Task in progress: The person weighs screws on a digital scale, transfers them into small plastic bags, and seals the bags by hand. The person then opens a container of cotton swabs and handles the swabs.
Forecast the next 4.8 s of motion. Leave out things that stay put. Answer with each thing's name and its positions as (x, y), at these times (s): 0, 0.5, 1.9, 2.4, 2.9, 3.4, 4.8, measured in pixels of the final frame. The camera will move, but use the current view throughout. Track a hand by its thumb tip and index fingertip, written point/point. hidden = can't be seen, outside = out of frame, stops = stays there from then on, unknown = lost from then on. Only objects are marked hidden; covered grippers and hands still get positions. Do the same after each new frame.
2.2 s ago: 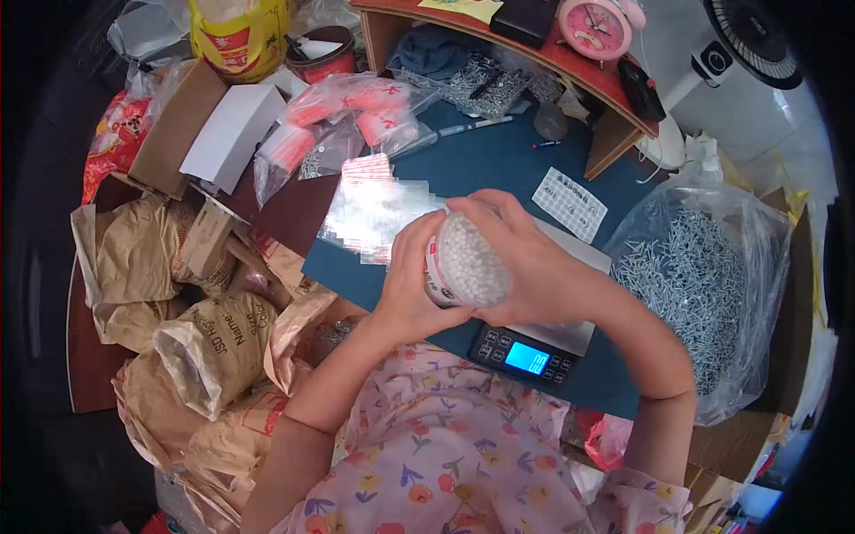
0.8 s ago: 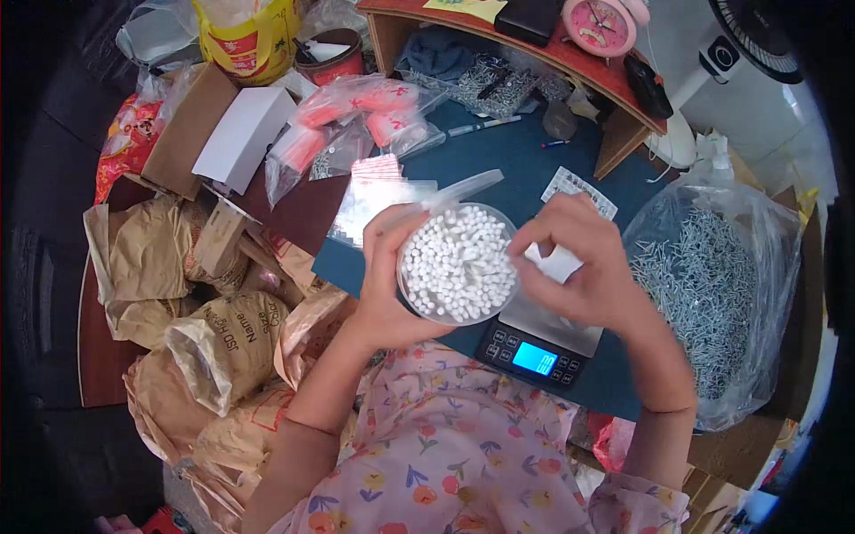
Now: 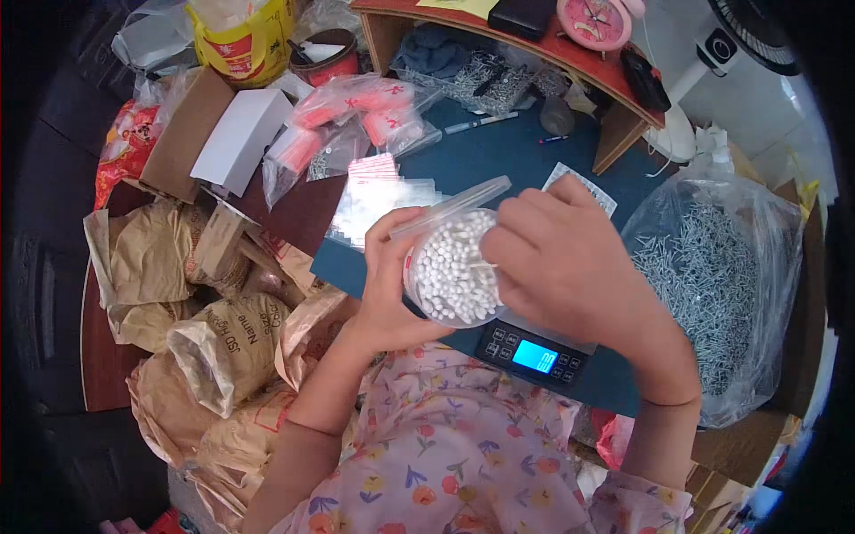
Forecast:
clear round plastic lid: (450, 207) (454, 193) (459, 263) hidden hidden hidden hidden
single white cotton swab: (486, 266) (577, 190) hidden (637, 193) hidden hidden hidden
left hand: (464, 310)/(430, 222) (467, 320)/(426, 217) (471, 335)/(422, 216) (125, 505)/(53, 404) unknown
right hand: (506, 272)/(505, 261) (569, 186)/(568, 143) (464, 275)/(439, 215) (630, 206)/(615, 175) unknown

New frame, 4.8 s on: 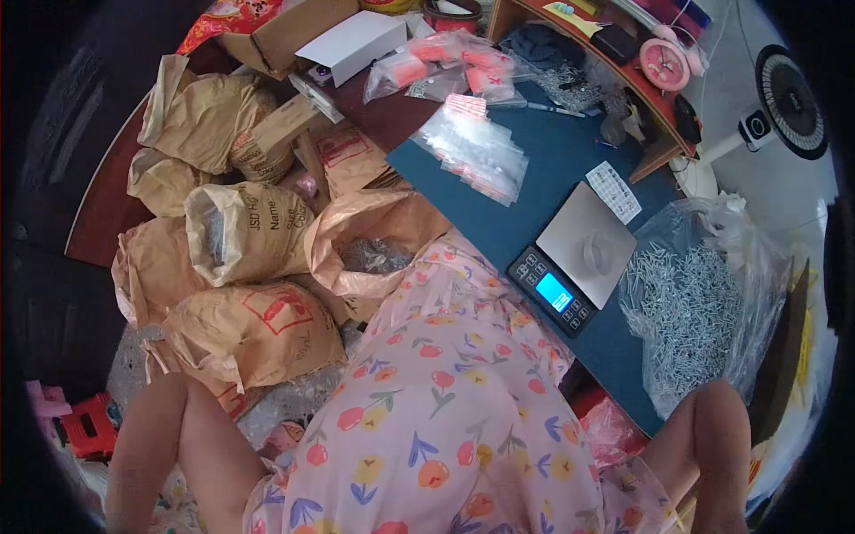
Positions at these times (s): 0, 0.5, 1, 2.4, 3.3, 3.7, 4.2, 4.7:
single white cotton swab: hidden hidden hidden hidden hidden hidden (712, 261) (697, 248)

